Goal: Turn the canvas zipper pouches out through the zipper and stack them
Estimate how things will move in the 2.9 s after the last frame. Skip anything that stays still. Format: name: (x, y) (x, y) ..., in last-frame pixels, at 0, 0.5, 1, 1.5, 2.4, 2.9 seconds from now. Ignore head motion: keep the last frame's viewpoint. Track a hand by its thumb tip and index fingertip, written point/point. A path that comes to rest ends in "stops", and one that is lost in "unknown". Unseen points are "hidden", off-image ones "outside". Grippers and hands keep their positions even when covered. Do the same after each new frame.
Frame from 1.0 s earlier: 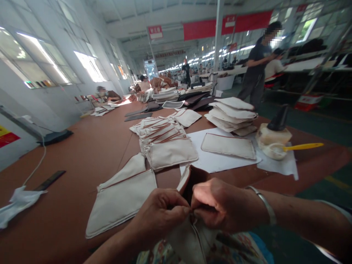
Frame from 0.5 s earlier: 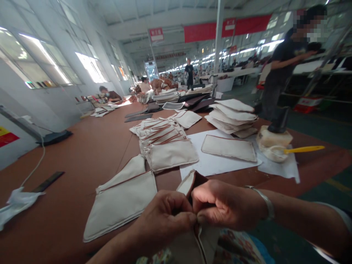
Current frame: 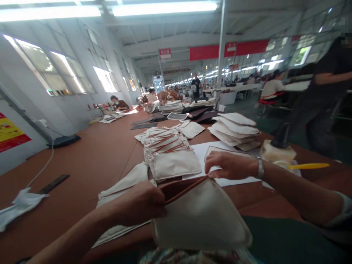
cream canvas zipper pouch with brown lining: (199, 218) (188, 230) (186, 225) (190, 227) (189, 232) (194, 235)
right hand: (207, 183)/(203, 178) (191, 210)/(195, 204) (196, 215)/(189, 203) (198, 211)/(200, 216) (204, 225)/(197, 225) (197, 212)/(205, 221)

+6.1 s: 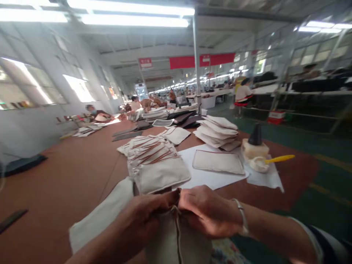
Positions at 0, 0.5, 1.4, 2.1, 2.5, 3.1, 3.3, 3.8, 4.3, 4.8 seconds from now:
cream canvas zipper pouch with brown lining: (177, 233) (181, 250) (184, 250) (189, 256) (191, 262) outside outside outside outside outside
left hand: (155, 226)/(166, 227) (177, 236)/(176, 236) (167, 226)/(174, 229) (170, 226)/(170, 238) (180, 239)/(176, 244) (183, 242)/(184, 253) (179, 239)/(181, 250) (189, 245)/(181, 256) (189, 255)/outside (193, 248)/(186, 260)
right hand: (185, 220)/(186, 219) (188, 232)/(189, 230) (188, 221)/(180, 223) (189, 234)/(182, 234) (191, 232)/(189, 232) (192, 234)/(191, 238) (193, 234)/(192, 242) (200, 255)/(191, 255) (197, 251)/(204, 253) (192, 247)/(207, 246)

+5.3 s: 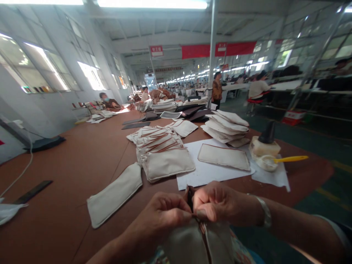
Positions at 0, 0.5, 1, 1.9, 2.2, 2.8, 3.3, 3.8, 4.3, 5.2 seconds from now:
cream canvas zipper pouch with brown lining: (198, 238) (196, 239) (184, 233) (183, 224) (187, 228) (189, 230) (189, 231) (189, 235) (190, 242) (195, 240)
left hand: (190, 218)/(190, 223) (189, 223)/(193, 226) (177, 226)/(165, 225) (192, 238)/(183, 220) (198, 231)/(184, 225) (194, 226)/(189, 233) (193, 218)/(186, 224) (185, 222)/(183, 229) (197, 223)/(188, 232) (182, 221)/(187, 234)
right hand: (200, 217)/(209, 220) (198, 220)/(206, 223) (194, 181)/(189, 175) (196, 211)/(183, 197) (193, 220)/(191, 213) (201, 217)/(202, 219) (194, 210)/(193, 214) (197, 217)/(196, 220) (207, 238)/(198, 231) (203, 222)/(204, 226)

